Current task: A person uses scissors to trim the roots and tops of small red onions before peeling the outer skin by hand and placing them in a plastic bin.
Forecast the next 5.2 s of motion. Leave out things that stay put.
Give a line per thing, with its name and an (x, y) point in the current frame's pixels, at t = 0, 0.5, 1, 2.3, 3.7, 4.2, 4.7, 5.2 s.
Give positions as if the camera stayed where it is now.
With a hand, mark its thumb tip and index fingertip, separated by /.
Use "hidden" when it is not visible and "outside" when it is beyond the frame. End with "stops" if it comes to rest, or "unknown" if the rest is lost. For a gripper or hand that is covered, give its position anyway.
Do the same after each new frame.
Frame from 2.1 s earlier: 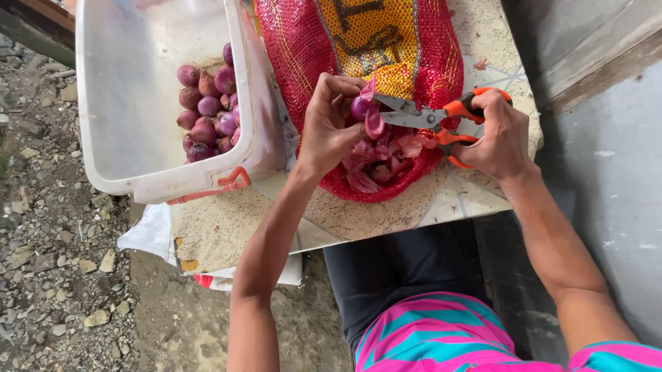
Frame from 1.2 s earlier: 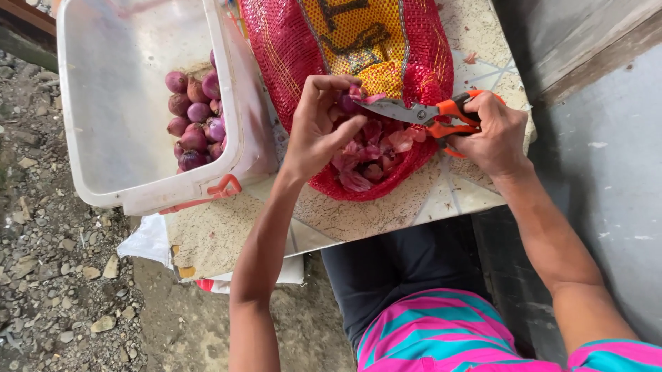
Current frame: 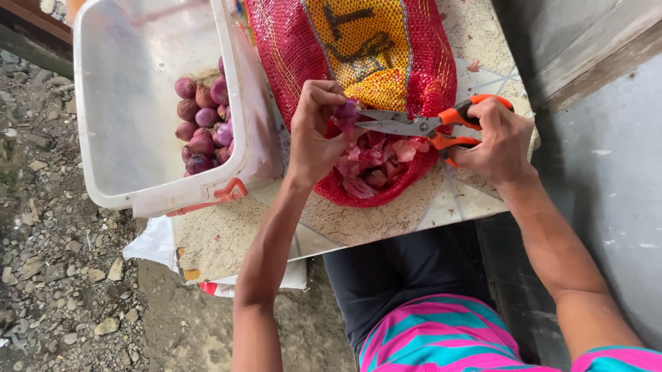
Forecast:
left hand: (366, 120)/(341, 102) (356, 121)/(341, 108) (370, 121)/(346, 113) (367, 119)/(346, 96) (361, 123)/(338, 112) (376, 122)/(349, 111) (371, 121)/(344, 117) (376, 123)/(344, 117)

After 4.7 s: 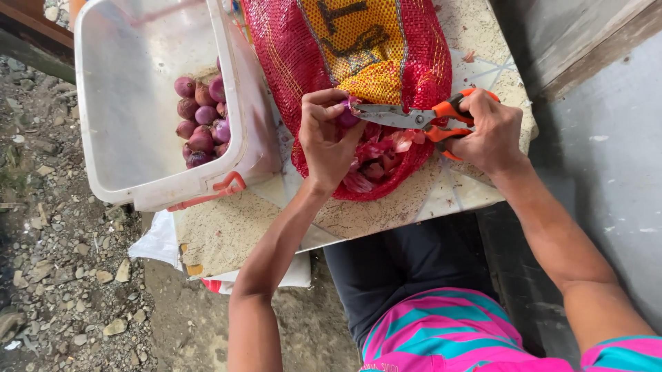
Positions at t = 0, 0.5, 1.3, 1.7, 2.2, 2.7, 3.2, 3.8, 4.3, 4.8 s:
small purple onion: (349, 113) (351, 110) (353, 111) (352, 111) (351, 97) (353, 108) (355, 109) (349, 97) (354, 107) (353, 114)
left hand: (367, 114)/(340, 111) (371, 115)/(339, 111) (375, 121)/(345, 105) (377, 120)/(345, 107) (365, 110)/(342, 88) (368, 119)/(348, 102) (368, 115)/(347, 109) (354, 116)/(346, 77) (358, 125)/(352, 88) (362, 129)/(347, 99)
right hand: (429, 121)/(457, 113) (437, 116)/(461, 115) (429, 121)/(455, 109) (438, 114)/(464, 113) (432, 117)/(459, 111) (440, 119)/(457, 106) (445, 114)/(468, 114) (431, 117)/(456, 105) (431, 119)/(458, 107) (444, 115)/(465, 113)

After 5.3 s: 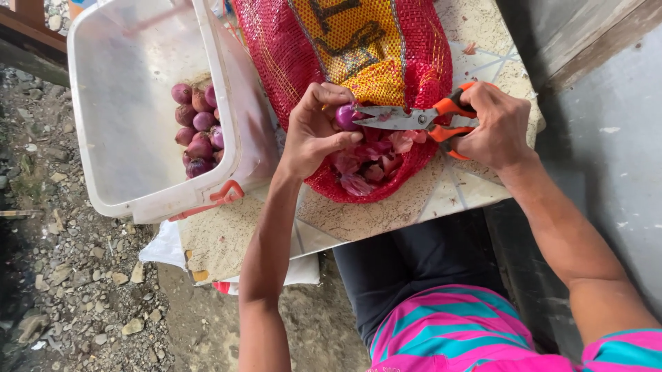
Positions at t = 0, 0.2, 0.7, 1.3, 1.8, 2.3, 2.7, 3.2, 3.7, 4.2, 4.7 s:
left hand: (358, 133)/(343, 100) (361, 135)/(342, 102) (362, 135)/(344, 102) (363, 135)/(346, 101) (364, 134)/(347, 99) (360, 130)/(340, 98) (364, 130)/(339, 104) (367, 126)/(333, 107) (357, 127)/(347, 91) (356, 130)/(355, 85) (351, 124)/(353, 81)

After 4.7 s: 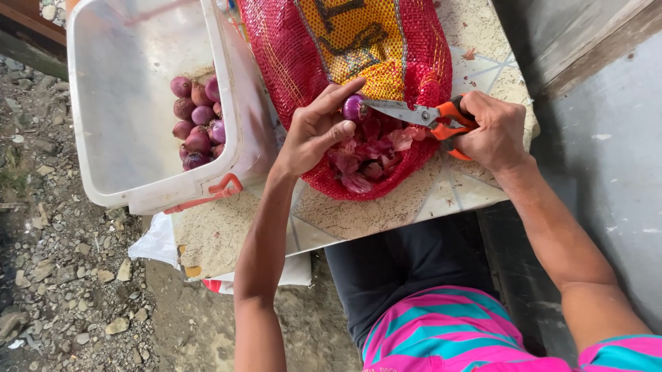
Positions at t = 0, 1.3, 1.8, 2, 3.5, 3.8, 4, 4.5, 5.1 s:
small purple onion: (355, 107) (351, 120) (351, 120) (351, 119) (361, 120) (371, 125) (374, 127) (314, 124) hidden
left hand: (353, 123)/(357, 80) (338, 115)/(361, 104) (337, 114)/(359, 104) (338, 114)/(360, 105) (362, 134)/(349, 107) (376, 144)/(364, 110) (379, 148)/(368, 113) (332, 126)/(329, 133) (245, 113)/(232, 160)
right hand: (441, 121)/(462, 120) (445, 116)/(463, 114) (454, 113)/(472, 116) (454, 110)/(471, 117) (448, 115)/(462, 117) (437, 120)/(456, 119) stops

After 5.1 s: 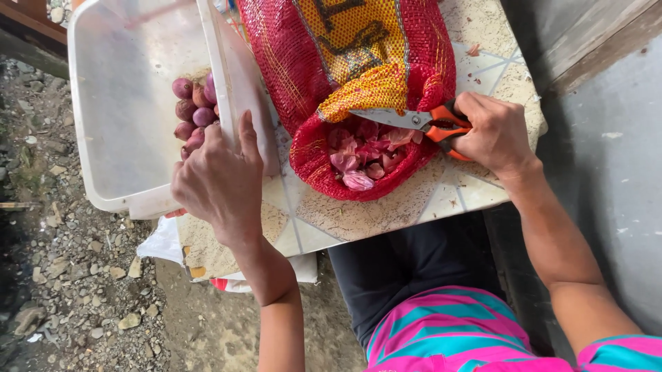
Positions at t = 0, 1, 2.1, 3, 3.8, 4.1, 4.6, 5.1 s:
orange-handled scissors: (417, 120) (427, 100) (425, 104) (424, 106) (424, 106) (423, 108) (420, 117) (422, 118)
left hand: (243, 112)/(231, 160) (348, 119)/(347, 116) (350, 130)/(346, 124) (332, 144)/(342, 109) (327, 143)/(346, 110) (341, 130)/(352, 101) (354, 140)/(355, 94) (361, 131)/(370, 102)
right hand: (436, 116)/(463, 120) (447, 112)/(466, 110) (438, 108)/(461, 111) (433, 113)/(469, 116) (436, 111)/(464, 114) (437, 114)/(467, 116) (438, 118)/(457, 114) (461, 120)/(467, 113)

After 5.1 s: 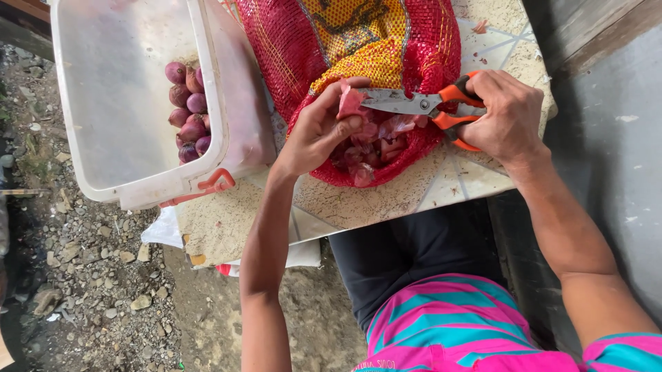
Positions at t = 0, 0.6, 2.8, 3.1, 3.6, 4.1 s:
orange-handled scissors: (425, 104) (425, 103) (424, 73) stops
small pinkish-red onion: (350, 102) (351, 101) (329, 92) (317, 79) (334, 72) (333, 83)
left hand: (359, 120)/(369, 88) (361, 119)/(366, 86) (322, 103)/(327, 74) (310, 97)/(317, 52) (341, 87)/(329, 58) (352, 97)/(324, 67)
right hand: (467, 105)/(474, 98) (449, 98)/(474, 100) (604, 357)/outside (315, 87)/(314, 71) (334, 70)/(324, 51) (348, 81)/(348, 76)

